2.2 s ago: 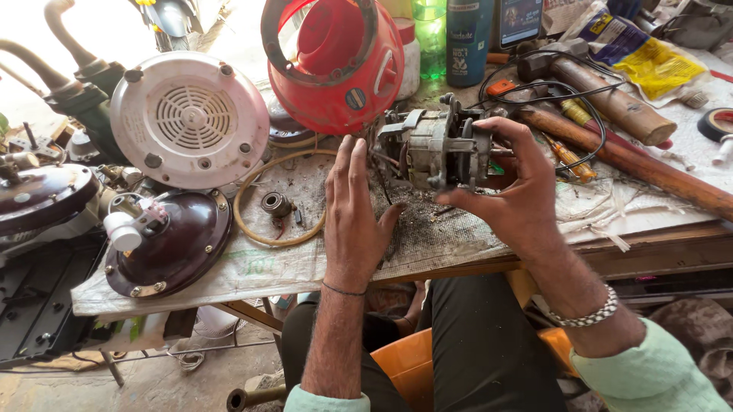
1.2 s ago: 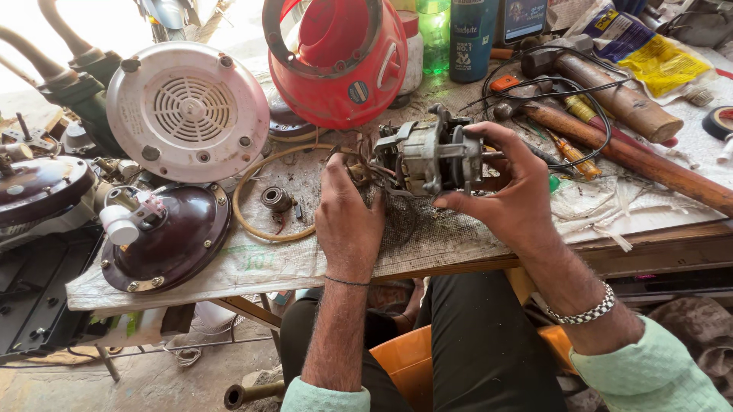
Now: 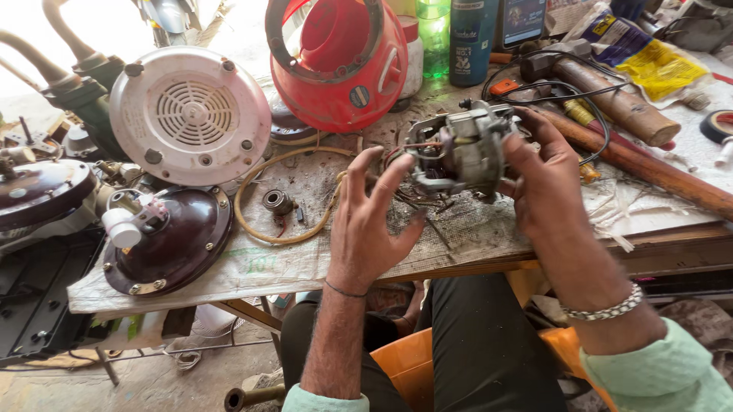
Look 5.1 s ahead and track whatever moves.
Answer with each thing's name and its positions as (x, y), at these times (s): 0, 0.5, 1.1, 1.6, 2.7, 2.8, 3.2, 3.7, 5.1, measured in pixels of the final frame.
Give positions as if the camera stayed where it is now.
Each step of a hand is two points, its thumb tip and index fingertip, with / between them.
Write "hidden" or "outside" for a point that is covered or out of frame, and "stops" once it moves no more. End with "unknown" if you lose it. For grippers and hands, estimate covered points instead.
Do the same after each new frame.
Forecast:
grey metal electric motor: (463, 151) (448, 162) (439, 167) (437, 165) (447, 176) (444, 175) (434, 172) (421, 163) (433, 151)
green-handled screwdriver: (549, 186) (549, 186) (549, 186) (549, 186) (549, 186) (549, 186) (549, 186) (549, 186) (500, 212)
left hand: (415, 214)/(403, 159) (414, 217)/(412, 186) (406, 227)/(400, 189) (399, 223)/(393, 182) (426, 214)/(412, 155) (454, 217)/(423, 160) (434, 220)/(412, 141) (391, 199)/(383, 155) (420, 186)/(399, 136)
right hand: (507, 140)/(510, 115) (473, 164)/(490, 121) (451, 172)/(473, 127) (451, 166)/(478, 121) (480, 210)/(474, 134) (474, 202)/(470, 133) (444, 197)/(463, 137) (519, 175)/(520, 152) (505, 238)/(518, 202)

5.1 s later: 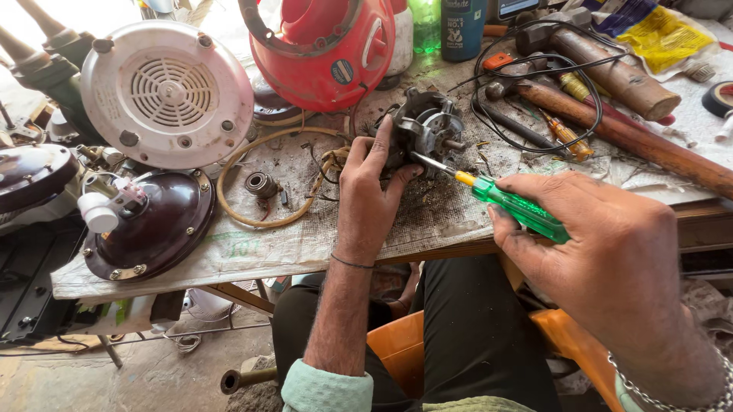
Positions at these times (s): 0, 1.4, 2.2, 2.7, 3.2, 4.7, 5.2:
green-handled screwdriver: (490, 192) (478, 193) (448, 186) (430, 179) (437, 179) (490, 168) (487, 160)
left hand: (411, 167)/(388, 114) (410, 164)/(387, 124) (407, 156)/(393, 154) (405, 163)/(395, 154) (407, 164)/(397, 155) (410, 160)/(398, 150) (413, 161)/(379, 134)
right hand: (494, 219)/(507, 181) (480, 212)/(498, 191) (514, 246)/(489, 231) (522, 234)/(489, 229) (485, 212)/(486, 208) (512, 198)/(526, 156) (504, 195)/(508, 170)

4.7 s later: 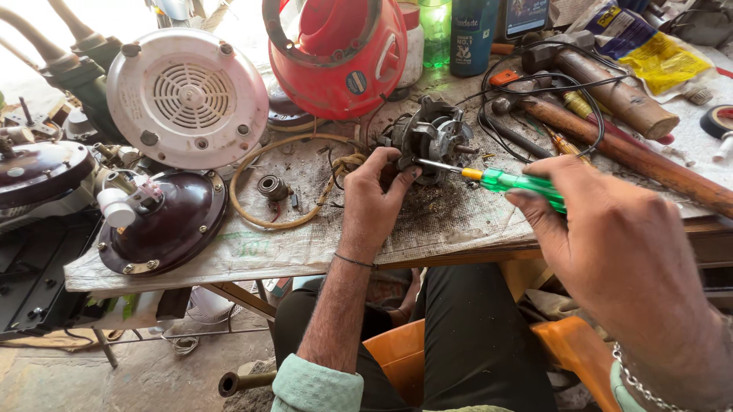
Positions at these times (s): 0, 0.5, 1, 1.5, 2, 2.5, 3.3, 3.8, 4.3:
left hand: (416, 170)/(405, 159) (419, 171)/(387, 144) (415, 172)/(387, 143) (416, 173)/(387, 144) stops
right hand: (516, 209)/(529, 169) (507, 206)/(512, 182) (518, 205)/(536, 165) (505, 211)/(521, 159) (515, 211)/(514, 176) (511, 209)/(531, 167) (512, 208)/(529, 164) (512, 210)/(514, 189) (517, 201)/(530, 163)

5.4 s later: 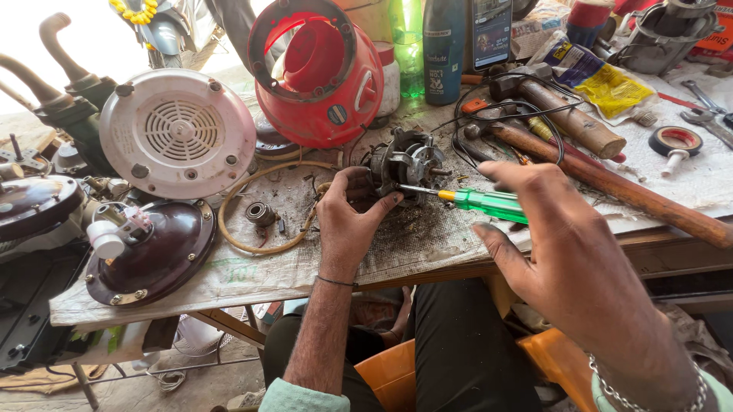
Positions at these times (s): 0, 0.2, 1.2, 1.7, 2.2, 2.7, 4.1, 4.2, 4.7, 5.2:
left hand: (398, 197)/(369, 173) (399, 196)/(369, 173) (401, 194)/(369, 170) (408, 195)/(369, 158) (405, 193)/(371, 160) (409, 198)/(369, 161) (394, 199)/(388, 185) stops
right hand: (483, 235)/(488, 184) (492, 225)/(492, 197) (488, 227)/(505, 186) (483, 232)/(485, 207) (486, 238)/(494, 196) (490, 234)/(487, 204) (475, 230)/(486, 184) (482, 233)/(488, 195) (487, 238)/(493, 197) (479, 251)/(469, 199)

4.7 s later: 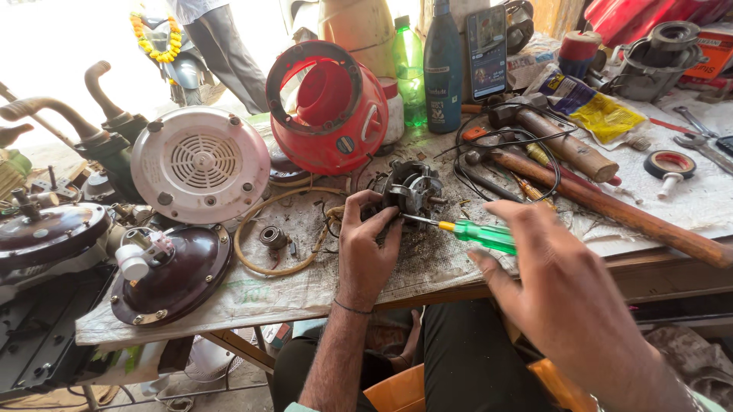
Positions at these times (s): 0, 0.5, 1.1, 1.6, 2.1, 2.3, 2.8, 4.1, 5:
green-handled screwdriver: (466, 230) (460, 229) (473, 230) (470, 245) (417, 228) (420, 226) (422, 228) (421, 230) (433, 224)
left hand: (399, 224)/(395, 207) (400, 224)/(396, 208) (401, 223)/(397, 208) (407, 225)/(398, 212) (405, 232)/(393, 198) (404, 228)/(387, 190) (408, 227)/(380, 183) (408, 230)/(383, 187) (409, 228)/(385, 187)
right hand: (491, 260)/(495, 220) (483, 272)/(471, 222) (491, 251)/(499, 220) (453, 240)/(450, 223) (415, 223)/(408, 204) (415, 224)/(412, 199) (412, 224)/(410, 205) (409, 221)/(413, 201) (419, 221)/(420, 196)

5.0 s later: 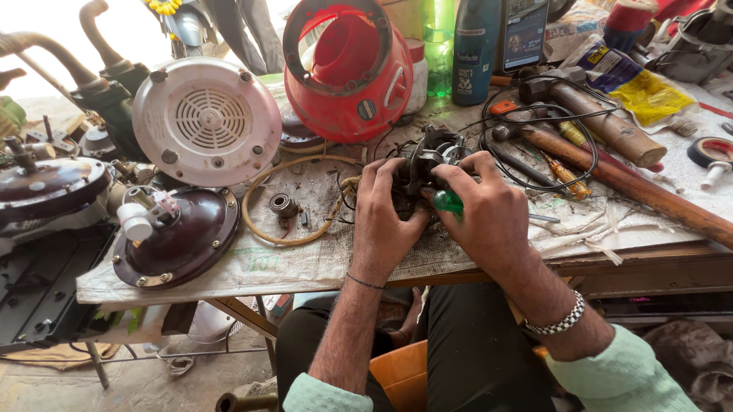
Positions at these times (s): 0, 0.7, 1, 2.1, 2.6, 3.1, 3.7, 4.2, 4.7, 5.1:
left hand: (423, 205)/(401, 160) (423, 205)/(398, 159) (424, 203)/(399, 159) (424, 202)/(398, 159) (424, 203)/(399, 159) (423, 203)/(399, 159) (422, 203)/(399, 160) (421, 202)/(410, 179) stops
right hand: (434, 198)/(438, 171) (437, 199)/(435, 174) (440, 199)/(434, 175) (434, 196)/(437, 172) (436, 197)/(435, 173) (440, 197)/(434, 174) (440, 202)/(437, 173) (439, 197)/(438, 175) (445, 199)/(440, 179) (453, 203)/(442, 177)

